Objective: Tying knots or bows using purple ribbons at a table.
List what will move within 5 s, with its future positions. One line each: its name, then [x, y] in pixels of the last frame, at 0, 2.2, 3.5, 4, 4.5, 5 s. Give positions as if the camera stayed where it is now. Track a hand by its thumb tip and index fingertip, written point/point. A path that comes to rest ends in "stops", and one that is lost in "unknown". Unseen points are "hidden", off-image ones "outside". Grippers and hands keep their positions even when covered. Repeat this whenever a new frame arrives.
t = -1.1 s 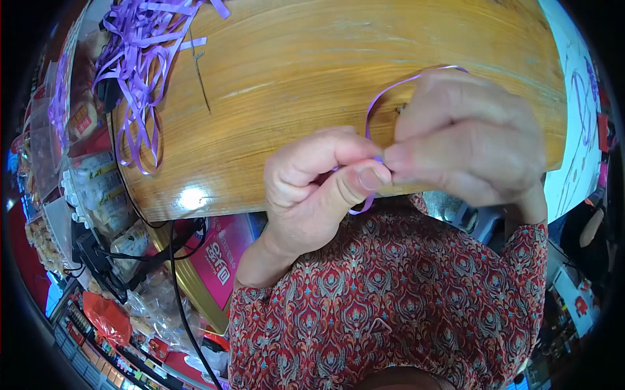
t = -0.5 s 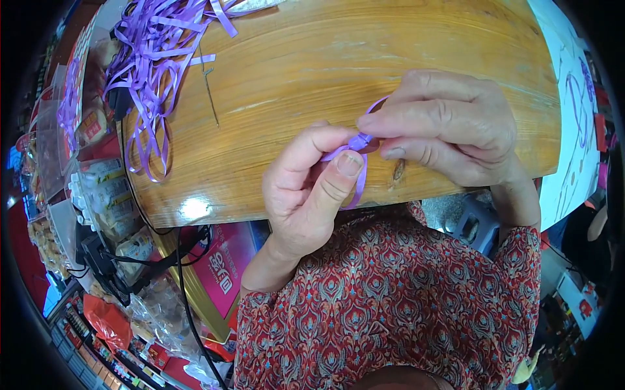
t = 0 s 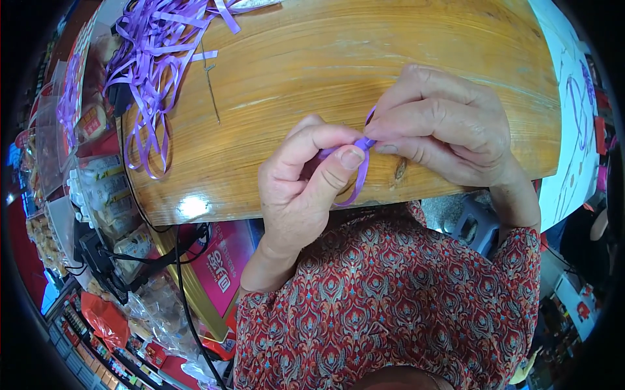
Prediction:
purple ribbon with clasp: [364, 144] [432, 208] [444, 162] [426, 159] stops
left hand: [356, 153]/[358, 138] [345, 122]/[370, 110] [395, 148]/[399, 119] [410, 170]/[413, 145] [413, 168]/[418, 149] [412, 169]/[413, 159]
right hand: [387, 148]/[377, 128] [549, 201]/[532, 187] [465, 158]/[476, 139] [436, 170]/[450, 145] [434, 167]/[445, 148] [431, 173]/[442, 153]

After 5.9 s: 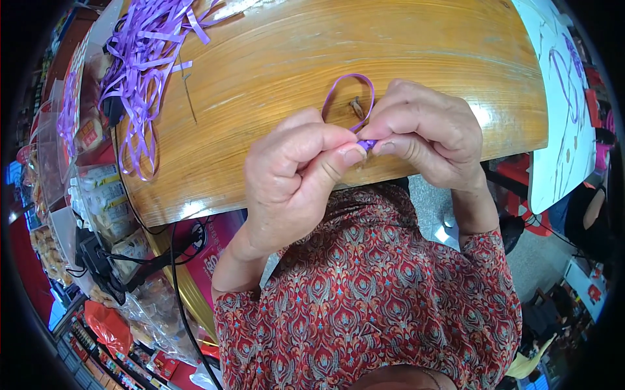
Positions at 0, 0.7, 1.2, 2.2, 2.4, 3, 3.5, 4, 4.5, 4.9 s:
purple ribbon with clasp: [366, 143] [364, 134] [366, 132] [358, 134] [361, 145] [358, 144] [354, 129] [361, 136] [382, 176] [367, 128]
left hand: [357, 153]/[354, 146] [348, 140]/[350, 135] [357, 138]/[355, 134] [351, 145]/[348, 128] [354, 156]/[354, 146] [356, 153]/[354, 145] [341, 133]/[344, 132] [355, 143]/[351, 135] [383, 187]/[376, 166] [367, 141]/[360, 121]
right hand: [375, 154]/[373, 132] [375, 142]/[373, 122] [375, 138]/[372, 118] [368, 148]/[367, 118] [372, 163]/[368, 132] [364, 161]/[365, 132] [371, 149]/[368, 106] [375, 150]/[372, 119] [390, 188]/[392, 188] [393, 149]/[372, 144]

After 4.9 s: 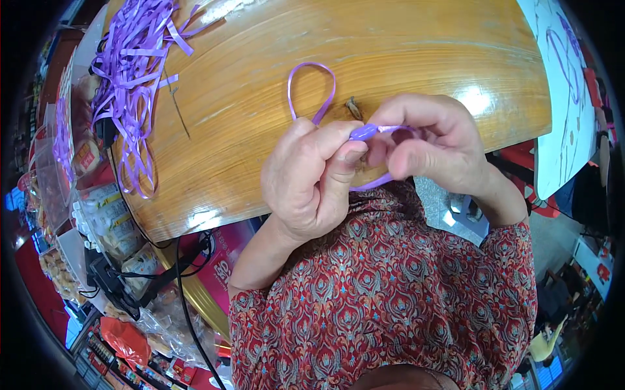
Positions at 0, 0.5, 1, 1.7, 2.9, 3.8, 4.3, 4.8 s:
purple ribbon with clasp: [363, 133] [357, 130] [354, 118] [356, 145] [353, 157] [340, 161] [320, 119] [337, 63]
left hand: [364, 145]/[356, 124] [353, 146]/[348, 125] [347, 128]/[339, 108] [361, 157]/[345, 131] [338, 149]/[341, 138] [340, 156]/[319, 132] [306, 128]/[290, 104] [283, 81]/[261, 36]
right hand: [392, 156]/[370, 148] [378, 138]/[371, 109] [377, 124]/[372, 108] [379, 153]/[374, 127] [376, 160]/[361, 110] [313, 107]/[350, 176] [328, 78]/[326, 113] [431, 14]/[405, 47]

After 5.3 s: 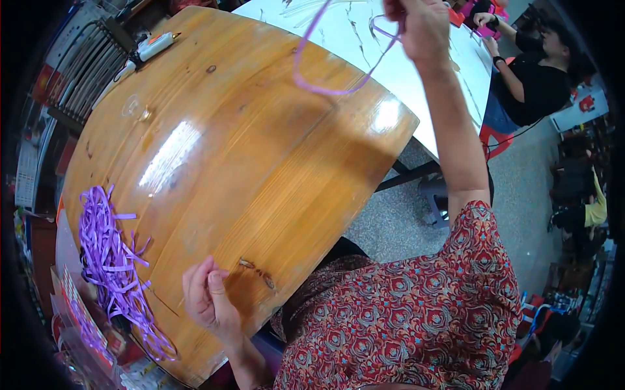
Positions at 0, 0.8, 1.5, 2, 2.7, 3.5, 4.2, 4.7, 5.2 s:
purple ribbon with clasp: [337, 90] [254, 92] [235, 123] stops
purple ribbon with clasp: hidden hidden hidden [160, 285] [182, 280] [189, 277] [194, 272] [192, 278] [206, 289]
left hand: [212, 274]/[208, 261] [186, 287]/[181, 285] [108, 280]/[103, 272] [195, 265]/[182, 254] [223, 262]/[223, 249] [219, 261]/[213, 255] [227, 253]/[222, 249] [218, 273]/[215, 266] [217, 275]/[215, 267]
right hand: outside [246, 22]/[238, 27] [219, 188]/[211, 183] [205, 252]/[179, 236] [235, 233]/[224, 235] [234, 260]/[211, 256] [235, 252]/[212, 239] [232, 262]/[217, 256] [228, 269]/[202, 269]

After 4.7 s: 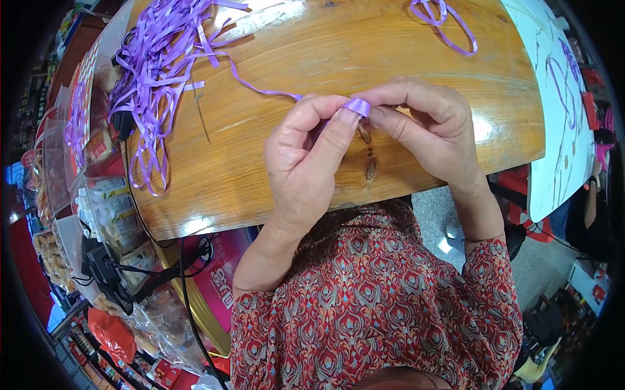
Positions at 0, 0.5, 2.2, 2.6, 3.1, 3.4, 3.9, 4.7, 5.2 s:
purple ribbon with clasp: [301, 98] [314, 123] [303, 121] [303, 121] [311, 105] [315, 104] [311, 103] [311, 107] [312, 110]
left hand: [354, 115]/[354, 106] [346, 117]/[346, 108] [325, 119]/[316, 105] [322, 115]/[311, 102] [336, 138]/[327, 123] [345, 135]/[337, 120] [346, 130]/[335, 114] [339, 141]/[331, 124] [336, 145]/[329, 126]
right hand: [375, 119]/[364, 98] [374, 121]/[350, 93] [372, 114]/[358, 102] [359, 123]/[348, 109] [355, 129]/[350, 111] [362, 121]/[366, 112] [364, 114]/[362, 109] [362, 138]/[354, 114] [376, 120]/[371, 111]

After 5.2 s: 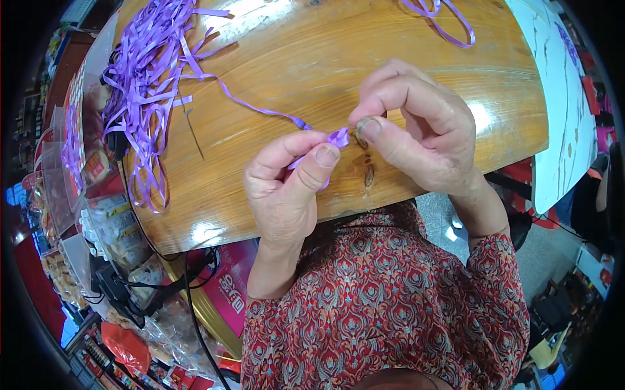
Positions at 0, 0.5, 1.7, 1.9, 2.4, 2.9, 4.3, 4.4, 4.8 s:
purple ribbon with clasp: [301, 124] [302, 126] [303, 126] [302, 125] [298, 128] [297, 131] [297, 144] [295, 144] [281, 151]
left hand: [329, 159]/[320, 139] [329, 163]/[320, 143] [327, 164]/[320, 148] [324, 162]/[319, 146] [342, 163]/[336, 159] [309, 170]/[306, 163] [277, 177]/[271, 168] [278, 178]/[270, 167] [307, 135]/[305, 122]
right hand: [369, 130]/[363, 121] [359, 146]/[347, 121] [358, 143]/[351, 125] [359, 158]/[340, 104] [387, 168]/[373, 142] [378, 152]/[361, 96] [344, 162]/[321, 129] [353, 161]/[332, 135] [358, 174]/[336, 162]

